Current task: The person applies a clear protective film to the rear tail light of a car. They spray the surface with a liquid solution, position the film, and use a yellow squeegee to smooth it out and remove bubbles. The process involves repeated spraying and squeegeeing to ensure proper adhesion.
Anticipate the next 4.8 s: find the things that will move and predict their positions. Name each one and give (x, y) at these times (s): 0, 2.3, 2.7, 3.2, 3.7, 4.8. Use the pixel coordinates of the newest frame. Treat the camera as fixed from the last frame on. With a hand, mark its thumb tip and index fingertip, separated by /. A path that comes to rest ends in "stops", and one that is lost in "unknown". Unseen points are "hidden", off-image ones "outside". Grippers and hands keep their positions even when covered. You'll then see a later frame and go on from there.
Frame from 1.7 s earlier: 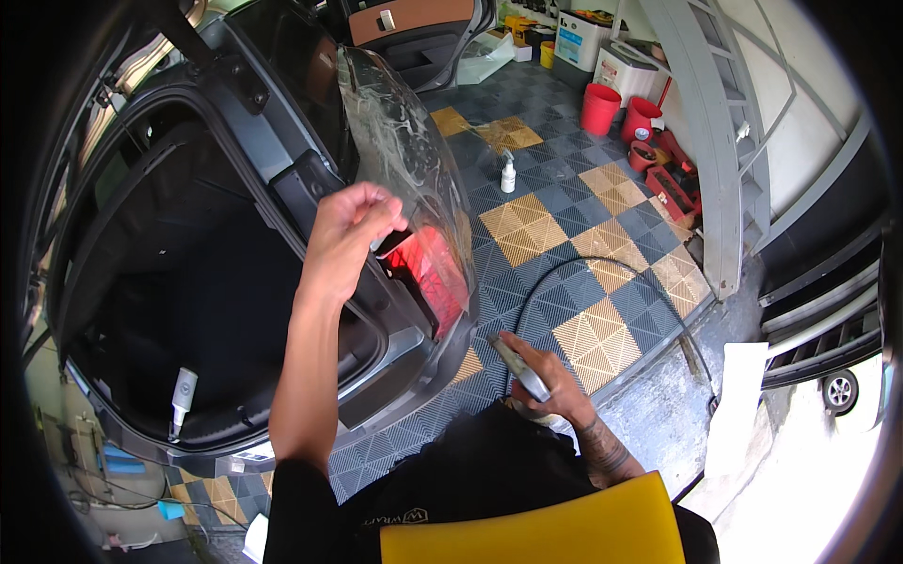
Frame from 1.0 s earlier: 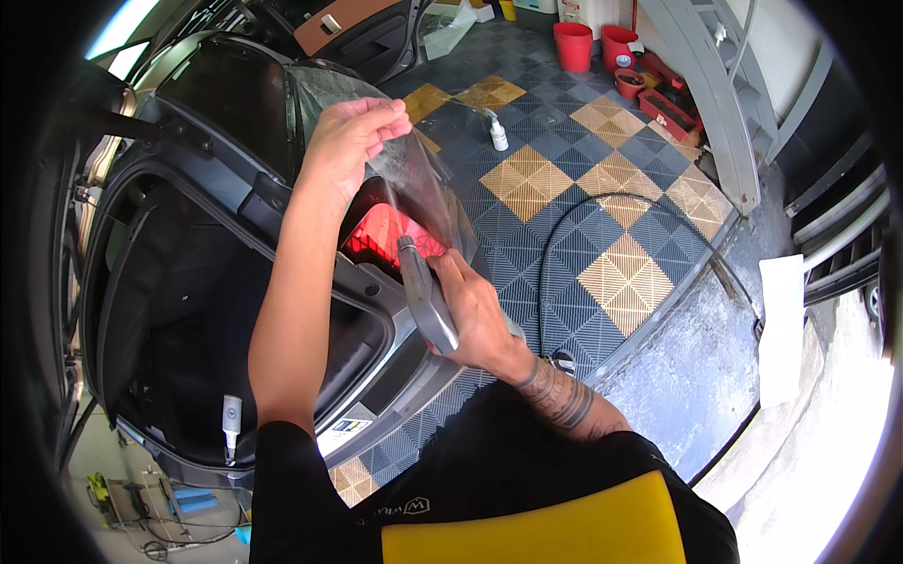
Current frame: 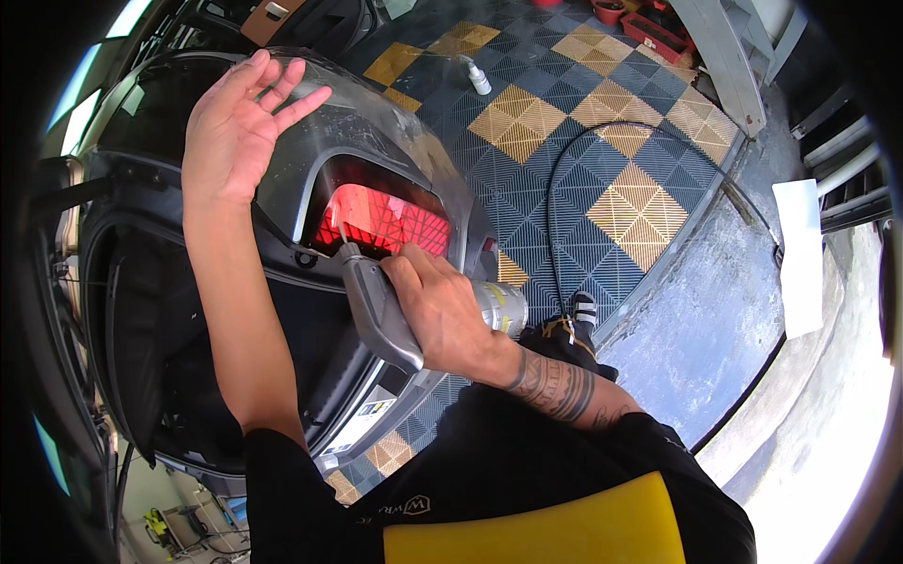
grey trigger spray bottle: (430, 307) (610, 198) stops
clear protective film sheet: (374, 141) (327, 157) (331, 151) (351, 129) (349, 177) (363, 114)
left hand: (256, 61)/(264, 65) (292, 274)/(300, 266) (245, 269)/(261, 291) (245, 298)/(253, 302) (213, 276)/(226, 307) (214, 247)/(225, 258)
right hand: (394, 314)/(393, 265) (454, 227)/(454, 232) (476, 200)/(487, 220) (467, 213)/(468, 215) (462, 224)/(467, 230) (502, 152)/(516, 174)

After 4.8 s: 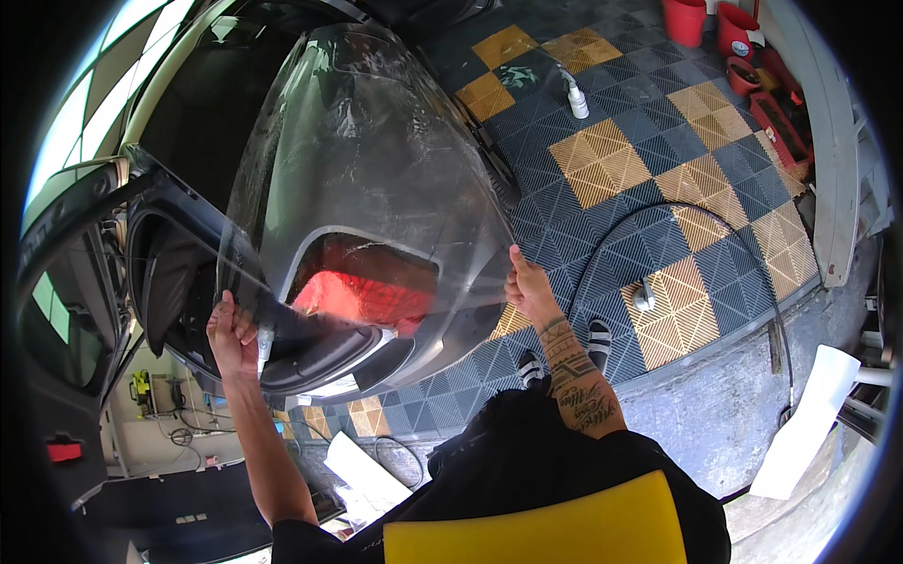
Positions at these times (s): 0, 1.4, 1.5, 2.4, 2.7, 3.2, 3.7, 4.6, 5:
clear protective film sheet: (367, 190) (368, 200) (372, 203) (354, 211) (357, 198) (368, 196) (347, 216) (352, 211) (349, 192)
yellow squeegee: (533, 527) (533, 527) (533, 527) (533, 527) (533, 527) (533, 527) (533, 527) (533, 527) (458, 173)
left hand: (223, 297)/(229, 311) (240, 319)/(246, 331) (240, 319)/(246, 333) (254, 322)/(260, 336) (262, 329)/(266, 330) (270, 324)/(270, 325) (285, 322)/(289, 316) (308, 331)/(304, 329) (310, 325)/(308, 323)
right hand: (514, 244)/(520, 271) (506, 261)/(508, 284) (504, 262)/(506, 286) (482, 274)/(482, 292) (470, 278)/(464, 295) (458, 274)/(454, 293) (462, 276)/(459, 289) (495, 237)/(499, 230) (371, 176)/(359, 144)

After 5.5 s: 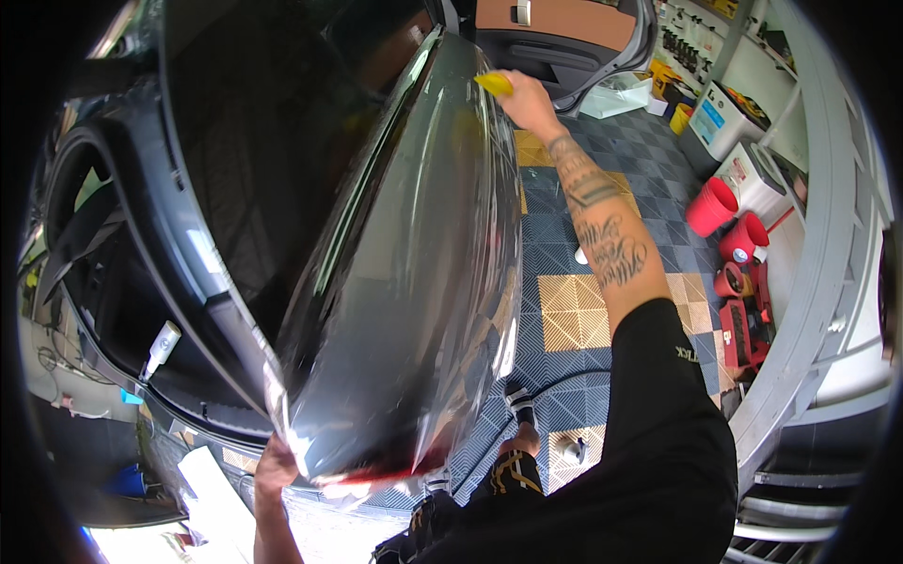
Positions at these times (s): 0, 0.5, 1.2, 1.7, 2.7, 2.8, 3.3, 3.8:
clear protective film sheet: (416, 268) (416, 277) (413, 274) (415, 271) (419, 309) (403, 297) (435, 266) (422, 271)
yellow squeegee: (494, 85) (440, 62) (406, 345) (405, 358) (396, 552) (420, 352) (394, 368) (455, 331)
left hand: (295, 453)/(293, 442) (304, 481)/(296, 456) (313, 426)/(311, 437) (309, 435)/(316, 445) (305, 448)/(314, 456) (310, 445)/(320, 450) (321, 444)/(338, 441) (240, 474)/(310, 406)
right hand: (501, 92)/(489, 75) (456, 70)/(445, 63) (435, 397)/(405, 371) (388, 468)/(366, 447) (349, 513)/(331, 493) (370, 451)/(354, 422) (340, 488)/(336, 468) (344, 508)/(322, 488)

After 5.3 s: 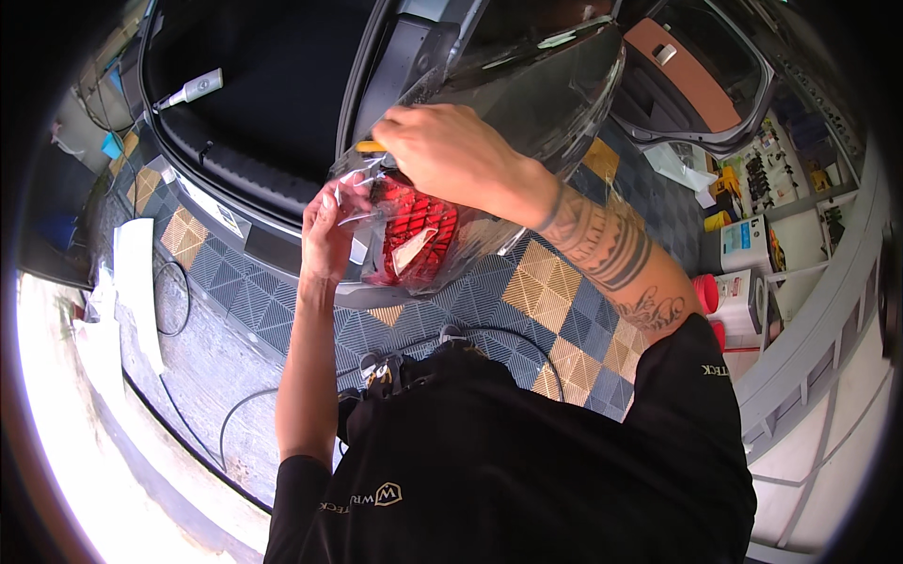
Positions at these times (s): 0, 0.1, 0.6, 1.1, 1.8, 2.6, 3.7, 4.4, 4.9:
grey trigger spray bottle: hidden hidden hidden hidden (470, 399) (713, 213) (636, 29) stops
clear protective film sheet: (501, 127) (498, 109) (473, 152) (473, 152) (473, 152) (473, 152) (459, 136) (431, 145) (458, 158)
yellow squeegee: (371, 145) (369, 128) (493, 116) (296, 235) (562, 381) (716, 94) stops
left hand: (319, 192)/(356, 175) (309, 170)/(348, 164) (288, 119)/(315, 119) (448, 167)/(434, 132) (614, 360)/(614, 358) (723, 180)/(715, 180) (607, 11)/(606, 4) (604, 15)/(600, 9) (591, 13)/(592, 15)
right hand: (402, 146)/(396, 135) (397, 130)/(390, 120) (425, 151)/(435, 143) (413, 241)/(415, 218) (458, 414)/(468, 403) (703, 213)/(702, 188) (632, 15)/(615, 7) stops

